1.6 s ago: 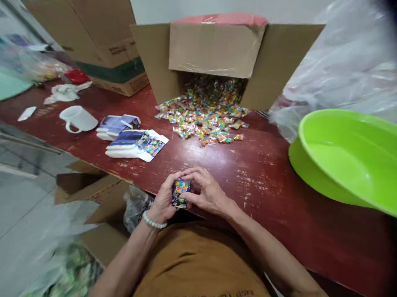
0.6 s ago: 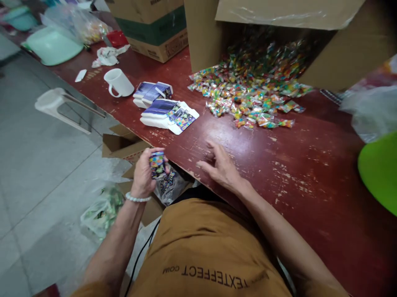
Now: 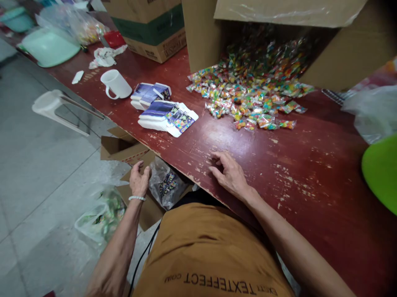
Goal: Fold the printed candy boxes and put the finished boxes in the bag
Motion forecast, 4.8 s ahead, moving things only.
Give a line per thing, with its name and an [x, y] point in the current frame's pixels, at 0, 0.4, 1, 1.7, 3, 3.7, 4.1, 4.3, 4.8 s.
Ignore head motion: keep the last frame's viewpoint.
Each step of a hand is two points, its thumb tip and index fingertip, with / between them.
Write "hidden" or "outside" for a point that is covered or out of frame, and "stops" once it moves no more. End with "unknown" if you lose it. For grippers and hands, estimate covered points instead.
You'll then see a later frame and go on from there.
printed candy box: [181, 118] [181, 119] [210, 165] [213, 170] [218, 178] [221, 178] [222, 176] [223, 175] [221, 159]
left hand: [150, 167]/[147, 162] [183, 125]/[177, 122] [214, 171]/[211, 166] [227, 170]/[224, 173] [217, 154]/[228, 166] [220, 153]/[228, 179] [221, 154]/[227, 180] [222, 154]/[230, 176] [226, 153]/[219, 148]
right hand: [213, 169]/[210, 158] [214, 169]/[210, 162] [220, 153]/[218, 146] [220, 164]/[216, 163] [227, 165]/[227, 167] [230, 160]/[226, 164] [226, 160]/[224, 162] [227, 161]/[223, 165] [280, 121]/[277, 115]

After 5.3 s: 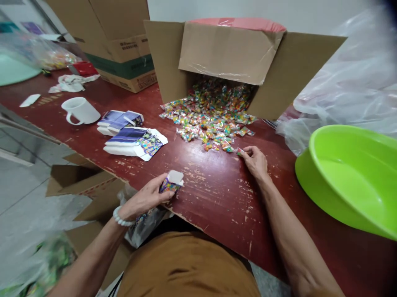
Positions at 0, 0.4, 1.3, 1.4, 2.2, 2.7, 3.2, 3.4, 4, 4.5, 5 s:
printed candy box: [170, 185] [187, 193] [186, 204] [188, 206] [183, 204] [151, 204] hidden hidden hidden hidden hidden
printed candy box: hidden hidden hidden hidden [140, 152] [140, 152] [146, 146] [148, 144] [170, 202] [175, 202] [186, 192]
wrapped red and green candy: [240, 153] [195, 186] hidden hidden hidden hidden hidden hidden hidden hidden hidden
left hand: [176, 193]/[177, 184] [192, 205]/[195, 190] [192, 191]/[199, 193] [191, 193]/[199, 192] [182, 184]/[199, 194] [150, 192]/[163, 186] [149, 152]/[143, 143] [153, 148]/[146, 144] [177, 213]/[191, 211] [191, 205]/[193, 203] [190, 193]/[181, 173]
right hand: [240, 151]/[243, 152] [199, 182]/[197, 176] [194, 195]/[192, 190] [191, 195]/[193, 190] [187, 194]/[191, 189] [179, 209]/[178, 192] [188, 193]/[188, 186] [189, 193]/[187, 188] [183, 184]/[183, 183] [183, 195]/[180, 186] [195, 183]/[198, 172]

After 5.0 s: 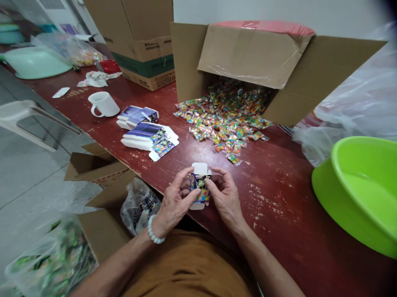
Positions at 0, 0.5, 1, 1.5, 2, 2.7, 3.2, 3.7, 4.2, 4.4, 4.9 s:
printed candy box: [199, 187] [198, 201] [196, 195] [195, 193] [193, 189] [199, 193] [198, 195] [198, 201] [196, 199] [190, 200] hidden
wrapped green and orange candy: [233, 158] [233, 158] [233, 158] [233, 158] [234, 157] [210, 181] hidden hidden hidden hidden hidden
left hand: [202, 190]/[194, 169] [202, 185]/[200, 181] [196, 172]/[208, 176] [198, 173]/[205, 172] [195, 183]/[191, 171] [200, 200]/[198, 184] [205, 193]/[207, 181] [198, 173]/[211, 183] [197, 173]/[210, 178] [197, 178]/[205, 177] [129, 180]/[127, 173]
right hand: [207, 180]/[210, 170] [204, 182]/[206, 180] [202, 180]/[204, 183] [201, 185]/[197, 185] [234, 160]/[236, 160] [216, 175]/[213, 179] [210, 181]/[204, 182] [206, 185]/[199, 187] [205, 187]/[202, 190] [201, 191]/[194, 189] [206, 193]/[204, 185]

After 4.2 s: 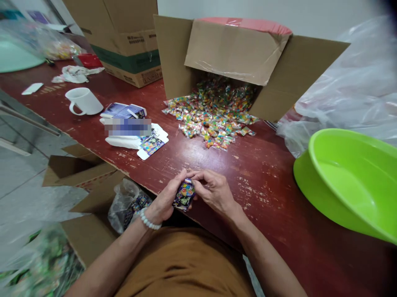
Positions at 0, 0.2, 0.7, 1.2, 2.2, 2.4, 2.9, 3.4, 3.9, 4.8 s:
printed candy box: hidden hidden [147, 135] [150, 137] [178, 189] [179, 187] [186, 193] [184, 202] [186, 211] [197, 183]
left hand: [186, 170]/[199, 174] [186, 174]/[194, 173] [114, 181]/[112, 174] [154, 148]/[145, 143] [191, 199]/[190, 200] [193, 191]/[192, 191] [186, 187]/[191, 210] [193, 193]/[194, 215] [198, 197]/[194, 216] [198, 182]/[186, 163]
right hand: [194, 183]/[191, 186] [189, 187]/[182, 185] [196, 189]/[194, 182] [197, 187]/[194, 185] [183, 187]/[186, 167] [189, 180]/[188, 174] [190, 189]/[190, 182] [198, 191]/[199, 198] [193, 197]/[195, 195] [203, 175]/[206, 165]

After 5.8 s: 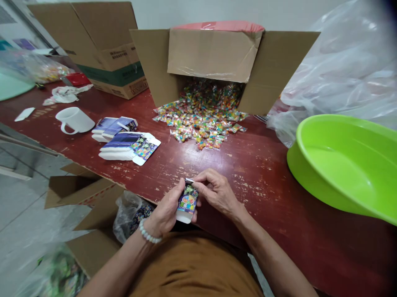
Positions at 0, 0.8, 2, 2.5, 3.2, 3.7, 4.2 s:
printed candy box: [187, 200] [189, 198] [169, 190] [186, 201] [185, 199] [183, 199] [183, 204]
wrapped orange candy: hidden hidden [208, 165] [195, 180] [187, 186] hidden hidden
left hand: [187, 178]/[198, 191] [189, 180]/[199, 184] [170, 190]/[162, 185] [192, 206]/[193, 192] [185, 179]/[195, 185] [186, 182]/[194, 187] [183, 179]/[198, 182]
right hand: [195, 183]/[194, 187] [194, 182]/[195, 185] [210, 158]/[214, 158] [199, 176]/[203, 175] [190, 189]/[189, 180] [194, 183]/[190, 179] [189, 189]/[186, 190]

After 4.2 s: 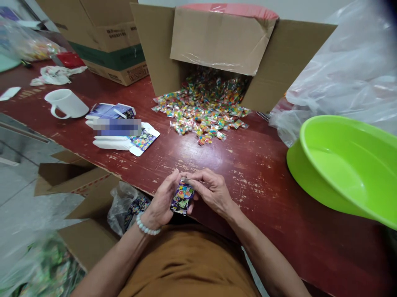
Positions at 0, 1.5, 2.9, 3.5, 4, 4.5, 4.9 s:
printed candy box: [182, 197] [185, 195] [182, 197] [183, 195] [183, 188] stops
left hand: [183, 171]/[198, 175] [182, 171]/[196, 171] [182, 173]/[194, 177] [184, 177]/[189, 175] [198, 197]/[190, 179] [192, 194]/[188, 187] [193, 196]/[190, 191]
right hand: [189, 182]/[186, 183] [191, 177]/[191, 182] [191, 186]/[184, 179] [190, 183]/[187, 184] [193, 185]/[190, 169] [191, 186]/[187, 186] [192, 188]/[188, 188]

